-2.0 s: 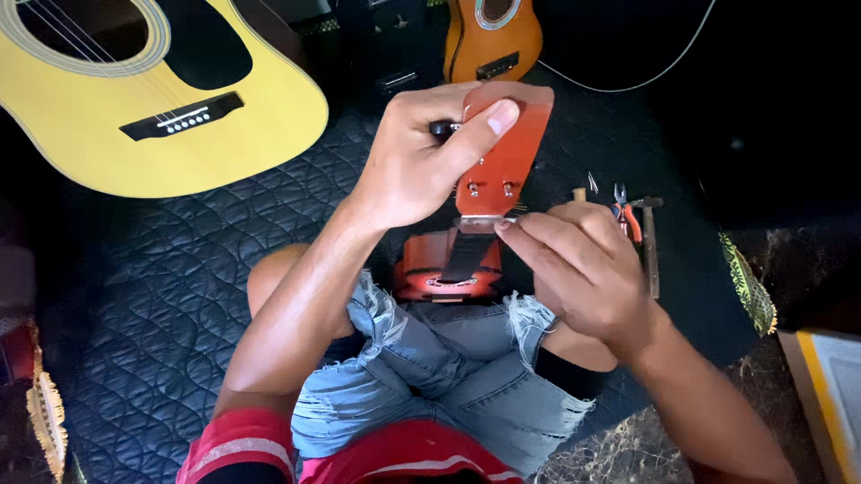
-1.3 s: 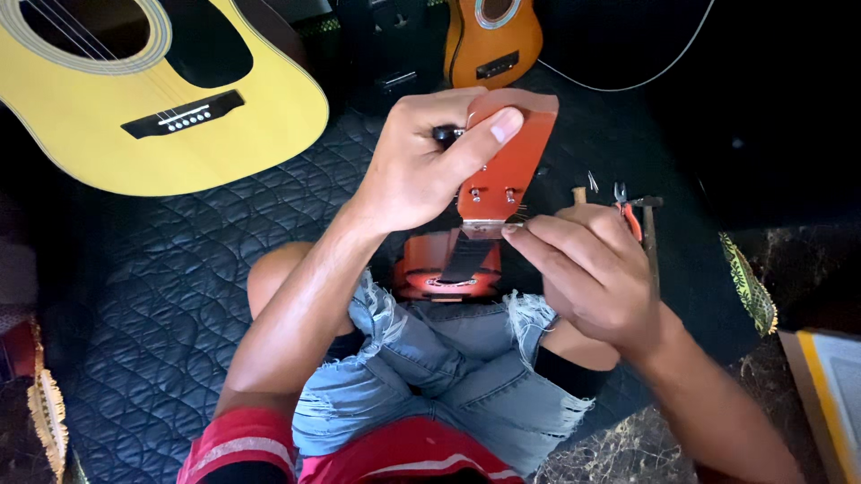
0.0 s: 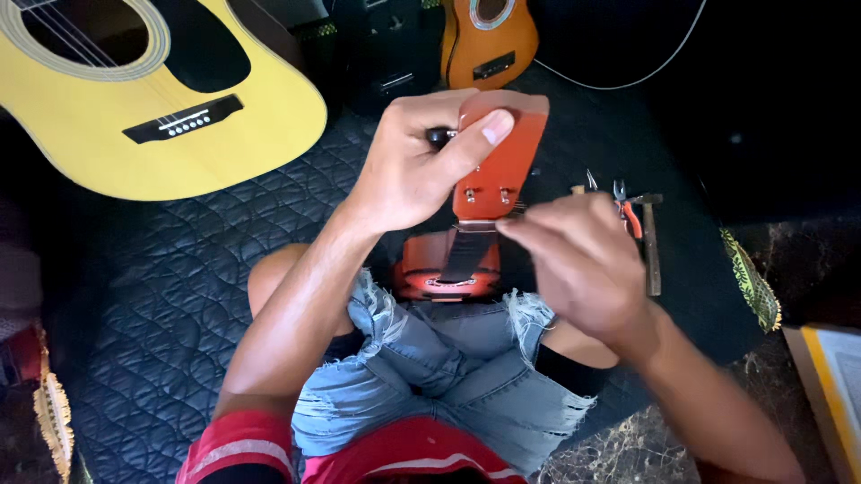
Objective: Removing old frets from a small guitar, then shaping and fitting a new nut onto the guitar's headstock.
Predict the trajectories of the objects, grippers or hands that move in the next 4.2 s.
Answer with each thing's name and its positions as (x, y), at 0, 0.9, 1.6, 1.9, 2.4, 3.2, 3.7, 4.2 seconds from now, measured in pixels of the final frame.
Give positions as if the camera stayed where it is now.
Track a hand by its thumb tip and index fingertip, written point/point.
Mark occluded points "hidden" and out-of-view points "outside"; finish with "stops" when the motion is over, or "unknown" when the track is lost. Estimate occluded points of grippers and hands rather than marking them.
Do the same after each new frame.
small red-orange guitar: (480, 207) (481, 208) (486, 213) (486, 206) (492, 205) (494, 205) (493, 206) (499, 211)
flat silver cutter blade: (486, 225) (483, 231) (492, 235) (488, 228) (505, 225) (496, 222) stops
left hand: (504, 122)/(507, 150) (506, 123)/(529, 126) (511, 133)/(509, 161) (509, 122)/(531, 122) (515, 124)/(530, 134) (519, 117)/(541, 125) (522, 121)/(546, 123) (527, 132)/(556, 119)
right hand: (533, 226)/(508, 223) (529, 245)/(504, 233) (542, 235)/(518, 232) (541, 247)/(515, 231) (550, 217)/(532, 219) (544, 226)/(517, 220) (542, 231)/(522, 226) (535, 231)/(519, 231)

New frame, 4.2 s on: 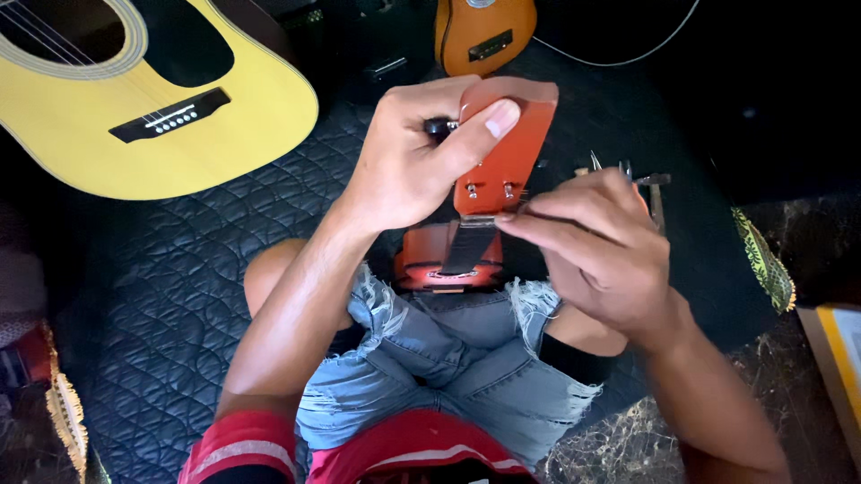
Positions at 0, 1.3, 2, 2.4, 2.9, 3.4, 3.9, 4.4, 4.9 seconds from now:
small red-orange guitar: (483, 202) (480, 202) (478, 198) (479, 205) (485, 216) stops
flat silver cutter blade: (484, 219) (488, 228) (482, 224) (482, 229) (486, 240) (486, 233) (481, 236) (492, 240) (489, 234)
left hand: (508, 116)/(541, 100) (502, 120)/(529, 112) (496, 115)/(522, 98) (499, 122)/(524, 112) (514, 137)/(513, 159) (505, 129)/(526, 121) (513, 129)/(533, 129) (508, 143)/(523, 140) (512, 133)/(537, 113)
right hand: (526, 221)/(508, 222) (529, 237)/(506, 233) (530, 246)/(503, 230) (525, 260)/(500, 236) (528, 240)/(509, 239) (539, 256)/(506, 240) (531, 261)/(500, 241) (545, 251)/(515, 246) (547, 246)/(510, 237)

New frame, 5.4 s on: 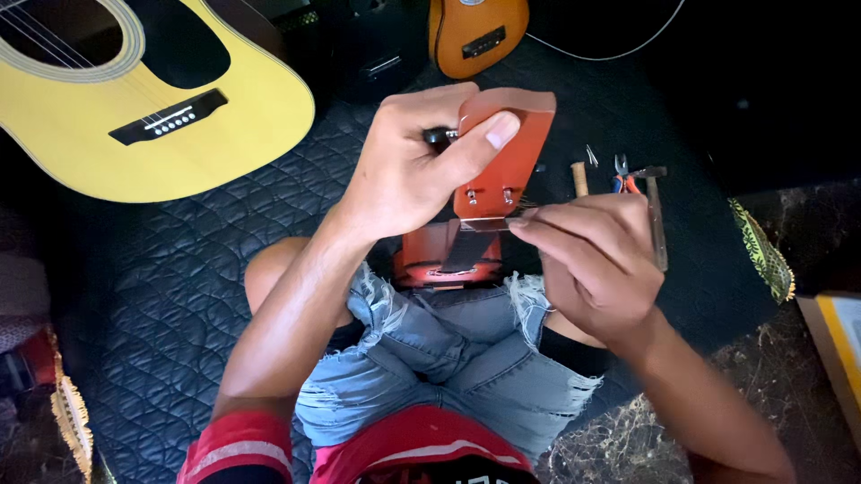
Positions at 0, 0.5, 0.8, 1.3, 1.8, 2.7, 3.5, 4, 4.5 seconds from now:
small red-orange guitar: (482, 206) (482, 205) (485, 204) (482, 204) (485, 204) (455, 184) (396, 168) (369, 165) (388, 176)
flat silver cutter blade: (492, 225) (488, 226) (494, 219) (489, 218) (492, 231) (526, 229) (488, 176) (442, 150) (472, 147)
left hand: (508, 123)/(483, 161) (510, 123)/(520, 137) (510, 127)/(536, 116) (506, 122)/(497, 152) (509, 124)/(511, 145) (444, 106)/(467, 88) (383, 116)/(354, 163) (226, 166)/(331, 143) (260, 86)/(352, 124)
right hand: (534, 225)/(512, 227) (532, 245)/(507, 233) (538, 223)/(514, 228) (533, 218)/(510, 220) (540, 219)/(518, 224) (539, 238)/(562, 212) (487, 191)/(478, 194) (441, 174)/(433, 182) (469, 169)/(465, 171)

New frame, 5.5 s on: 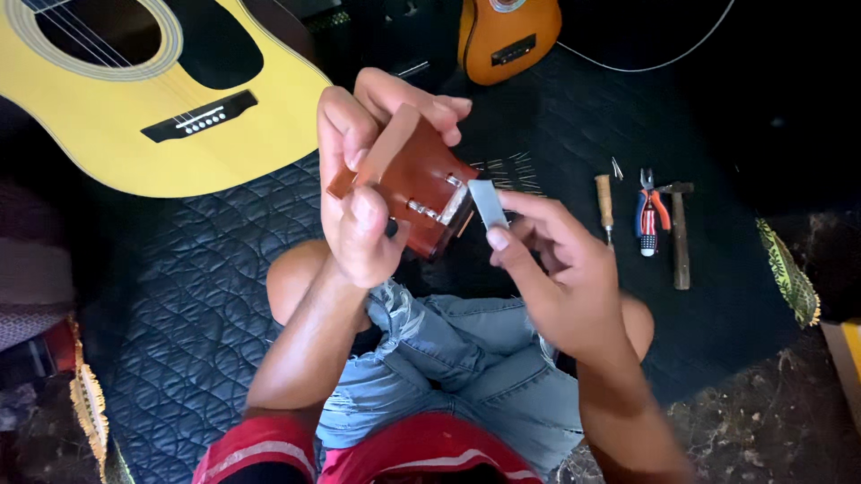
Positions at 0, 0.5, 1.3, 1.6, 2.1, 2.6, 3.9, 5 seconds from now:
small red-orange guitar: (425, 191) (435, 194) (455, 195) (471, 201) (475, 202) (478, 206) (494, 206) (503, 197)
flat silver cutter blade: (490, 210) (500, 212) (529, 226) (526, 219) (510, 238) (525, 227) (539, 223) (541, 219)
left hand: (387, 200)/(389, 148) (403, 204)/(400, 161) (432, 203)/(420, 168) (452, 217)/(438, 176) (454, 214)/(438, 176) (458, 223)/(437, 185) (478, 223)/(455, 184) (485, 216)/(460, 183)
right hand: (497, 239)/(496, 198) (511, 240)/(508, 187) (547, 249)/(543, 198) (543, 245)/(541, 193) (530, 261)/(512, 220) (542, 248)/(531, 209) (555, 249)/(548, 205) (557, 244)/(550, 199)

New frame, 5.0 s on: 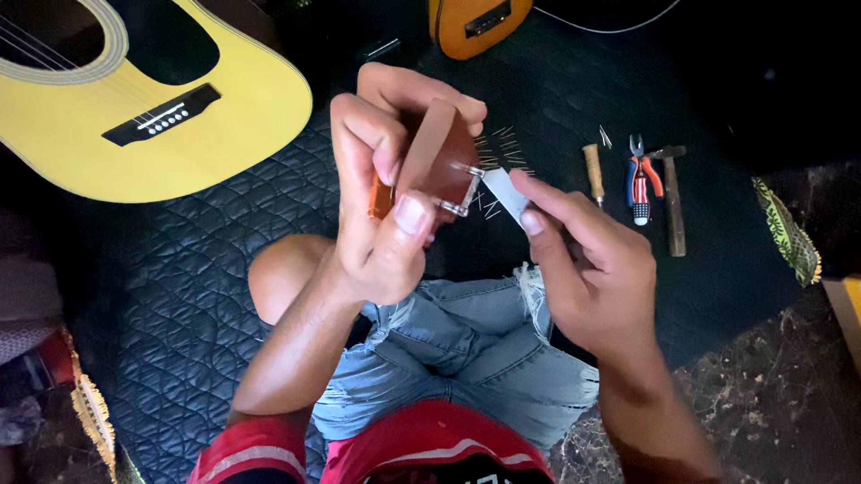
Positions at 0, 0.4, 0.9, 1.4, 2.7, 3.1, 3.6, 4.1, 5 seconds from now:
small red-orange guitar: (443, 176) (441, 173) (455, 187) (448, 178) (448, 178) (450, 185) (440, 177) (437, 172) (425, 175)
flat silver cutter blade: (509, 196) (503, 193) (506, 207) (528, 199) (457, 262) (493, 216) (484, 206) (484, 204) (558, 114)
left hand: (417, 199)/(400, 164) (417, 199)/(400, 161) (436, 226)/(415, 179) (423, 200)/(408, 156) (428, 203)/(408, 155) (423, 206)/(405, 163) (407, 197)/(396, 159) (406, 192)/(403, 145) (367, 184)/(367, 139)
right hand: (527, 222)/(516, 174) (519, 221)/(511, 173) (522, 234)/(516, 191) (536, 238)/(548, 181) (478, 289)/(460, 243) (522, 229)/(510, 216) (515, 229)/(500, 212) (520, 226)/(495, 208) (584, 154)/(575, 123)

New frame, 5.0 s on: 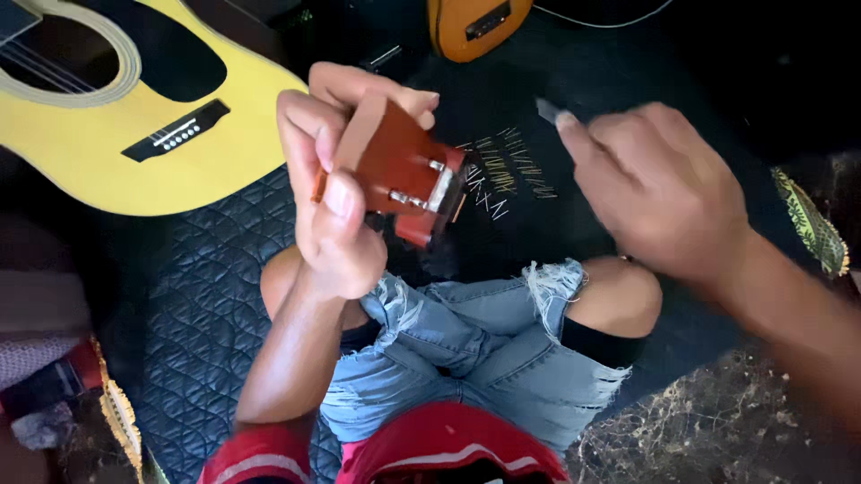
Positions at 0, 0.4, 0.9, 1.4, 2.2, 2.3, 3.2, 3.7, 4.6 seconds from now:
small red-orange guitar: (409, 179) (416, 174) (440, 154) (447, 131) (445, 126) (444, 126) (451, 135) stops
flat silver cutter blade: (550, 113) (513, 190) (480, 168) (455, 122) (441, 102) (439, 101) (446, 111) (458, 120) (464, 130)
left hand: (348, 190)/(354, 147) (358, 175)/(353, 141) (398, 25)/(457, 34) outside outside outside outside outside outside
right hand: (578, 151)/(566, 121) (522, 214)/(527, 177) (501, 168)/(500, 155) (492, 122)/(470, 114) (477, 96)/(456, 92) (477, 96)/(456, 94) (482, 99)/(459, 102) (491, 125)/(477, 118) (503, 118)/(480, 124)

